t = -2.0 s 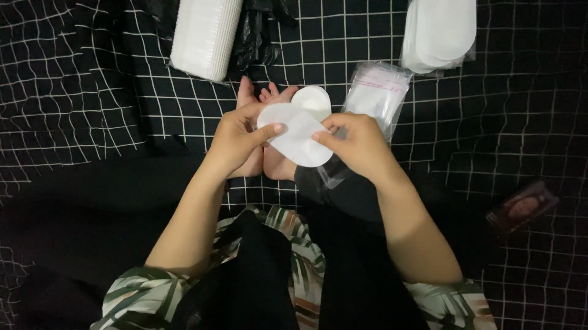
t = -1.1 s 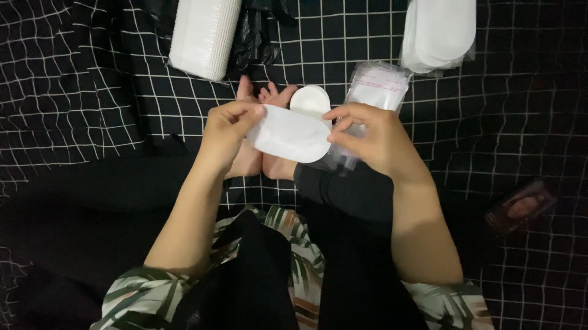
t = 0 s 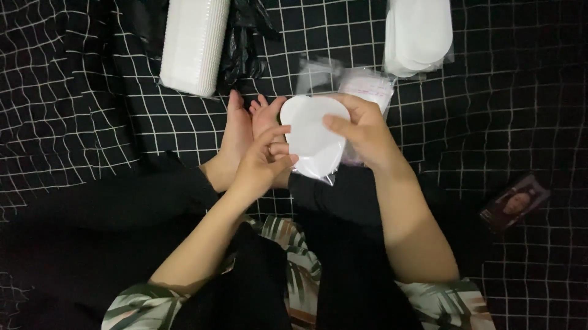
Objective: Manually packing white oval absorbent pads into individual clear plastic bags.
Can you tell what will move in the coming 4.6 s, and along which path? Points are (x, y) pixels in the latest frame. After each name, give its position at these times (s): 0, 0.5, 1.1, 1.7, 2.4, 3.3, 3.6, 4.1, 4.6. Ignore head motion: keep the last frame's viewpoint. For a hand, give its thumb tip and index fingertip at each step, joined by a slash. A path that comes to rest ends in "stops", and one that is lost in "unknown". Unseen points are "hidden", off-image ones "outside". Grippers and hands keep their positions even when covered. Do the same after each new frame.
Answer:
white oval pad in clear plastic bag: (314, 137) (283, 101) (286, 107) (337, 57) (422, 25) stops
left hand: (294, 159)/(290, 130) (284, 136)/(271, 112) (283, 137)/(269, 111) (279, 133)/(271, 102) (278, 136)/(280, 106) (278, 135)/(280, 114) (243, 149)/(242, 130) (226, 170)/(217, 147) (228, 162)/(219, 141)
right hand: (319, 118)/(318, 100) (317, 130)/(316, 110) (321, 116)/(321, 112) (376, 85)/(375, 74) (457, 44)/(459, 40) (441, 39)/(450, 23) (374, 36)/outside (383, 6)/outside (376, 18)/outside

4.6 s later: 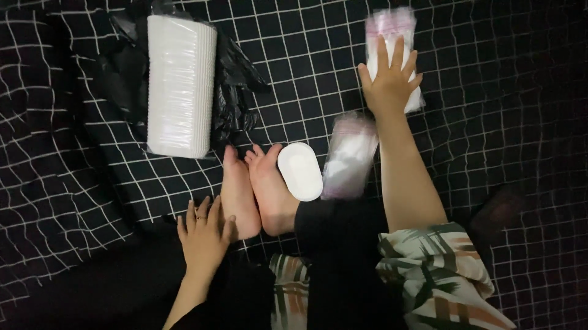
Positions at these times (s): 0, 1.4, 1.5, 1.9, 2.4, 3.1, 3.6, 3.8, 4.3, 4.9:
clear plastic bag: hidden (343, 154) (344, 157) (345, 156) (340, 149) (359, 161) (316, 184) (305, 183) (310, 196) (300, 205)
left hand: (232, 220)/(218, 199) (234, 228)/(222, 207) (235, 228)/(223, 207) (246, 226)/(233, 206) (243, 197)/(224, 194) (263, 272)/(241, 261) (299, 209)/(287, 189) (297, 194)/(294, 189) (304, 205)/(300, 203) (295, 207)/(290, 205)
right hand: (361, 66)/(380, 39) (363, 168)/(360, 157) (370, 161)/(370, 152) (338, 166)/(356, 134) (346, 153)/(347, 139) (369, 161)/(395, 134) (323, 205)/(339, 154) (309, 211)/(317, 162) (307, 205)/(310, 178) (303, 218)/(305, 216)

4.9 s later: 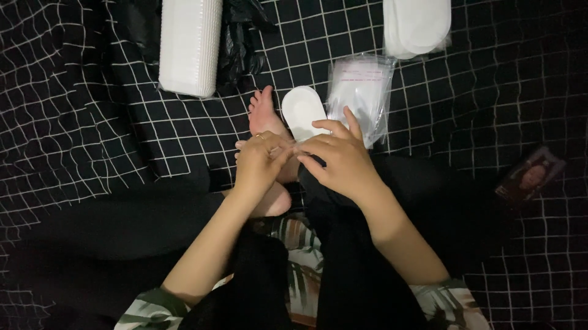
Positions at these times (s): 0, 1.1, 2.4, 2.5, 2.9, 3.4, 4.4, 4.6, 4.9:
clear plastic bag: (299, 146) (271, 145) (247, 120) stops
left hand: (296, 151)/(290, 149) (249, 139)/(250, 142) (215, 125)/(227, 136) stops
right hand: (298, 154)/(301, 153) (319, 123)/(304, 124) (326, 123)/(326, 114) (311, 135)/(308, 124) (307, 147)/(307, 125) (304, 147)/(307, 125) (308, 145)/(305, 125) stops

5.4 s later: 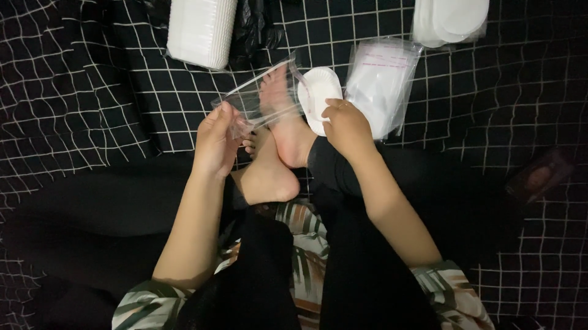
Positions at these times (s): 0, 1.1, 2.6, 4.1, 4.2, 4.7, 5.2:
clear plastic bag: (262, 94) (261, 97) (266, 91) (286, 129) (287, 130) (277, 128) (273, 124)
white oval pad: (321, 99) (352, 93) (368, 76) (312, 127) (308, 128) (289, 128) (286, 123)
left hand: (226, 104)/(239, 115) (225, 102)/(238, 113) (232, 101)/(243, 114) (253, 111)/(260, 118) (254, 110)/(261, 118) (258, 117)/(264, 116) (230, 98)/(254, 104)
right hand: (327, 123)/(325, 117) (349, 117)/(359, 100) (380, 96)/(386, 98) (328, 133)/(328, 134) (322, 137)/(323, 138) (304, 141)/(306, 144) (316, 134)/(318, 135)

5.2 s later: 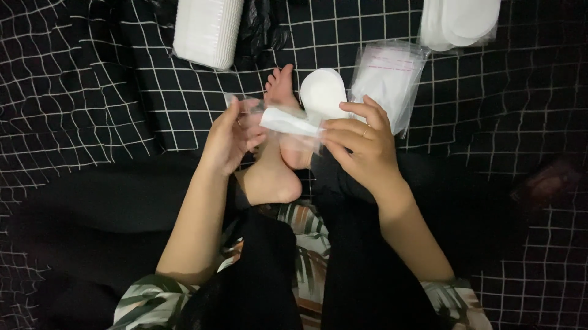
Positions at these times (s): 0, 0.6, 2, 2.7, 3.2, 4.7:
white oval pad: (290, 124) (283, 133) (278, 115) (271, 115) (273, 119) (279, 115)
left hand: (235, 97)/(259, 103) (244, 103)/(262, 116) (246, 100)/(256, 94) (244, 102)/(250, 98) (250, 112)/(250, 97) (266, 117)/(237, 92)
right hand: (320, 135)/(322, 136) (307, 143)/(310, 149) (303, 136)/(299, 127) (293, 144)/(299, 136) (299, 141)/(295, 132) (313, 124)/(322, 121)

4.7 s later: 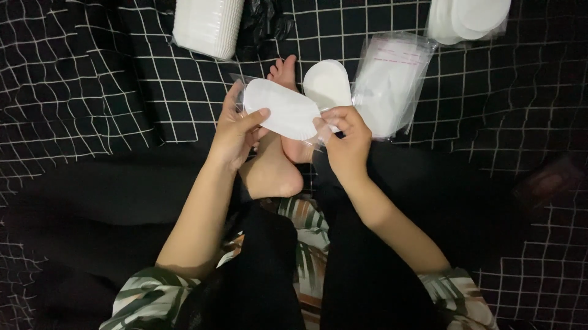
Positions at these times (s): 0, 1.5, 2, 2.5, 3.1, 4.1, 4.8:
clear plastic bag: (280, 110) (276, 109) (287, 93) (288, 90) (292, 88) (287, 90) (274, 104)
white oval pad: (281, 109) (276, 108) (288, 93) (288, 90) (292, 88) (287, 90) (274, 104)
left hand: (268, 110)/(238, 84) (273, 109)/(259, 93) (310, 137)/(313, 145) (317, 140)/(318, 151) (314, 146)/(321, 120) (328, 130)/(326, 128) (232, 91)/(208, 58)
right hand: (316, 119)/(325, 116) (299, 121)/(305, 114) (320, 112)/(323, 108) (317, 116)/(318, 106) (324, 118)/(323, 103) (316, 117)/(316, 101) (313, 115)/(308, 104)

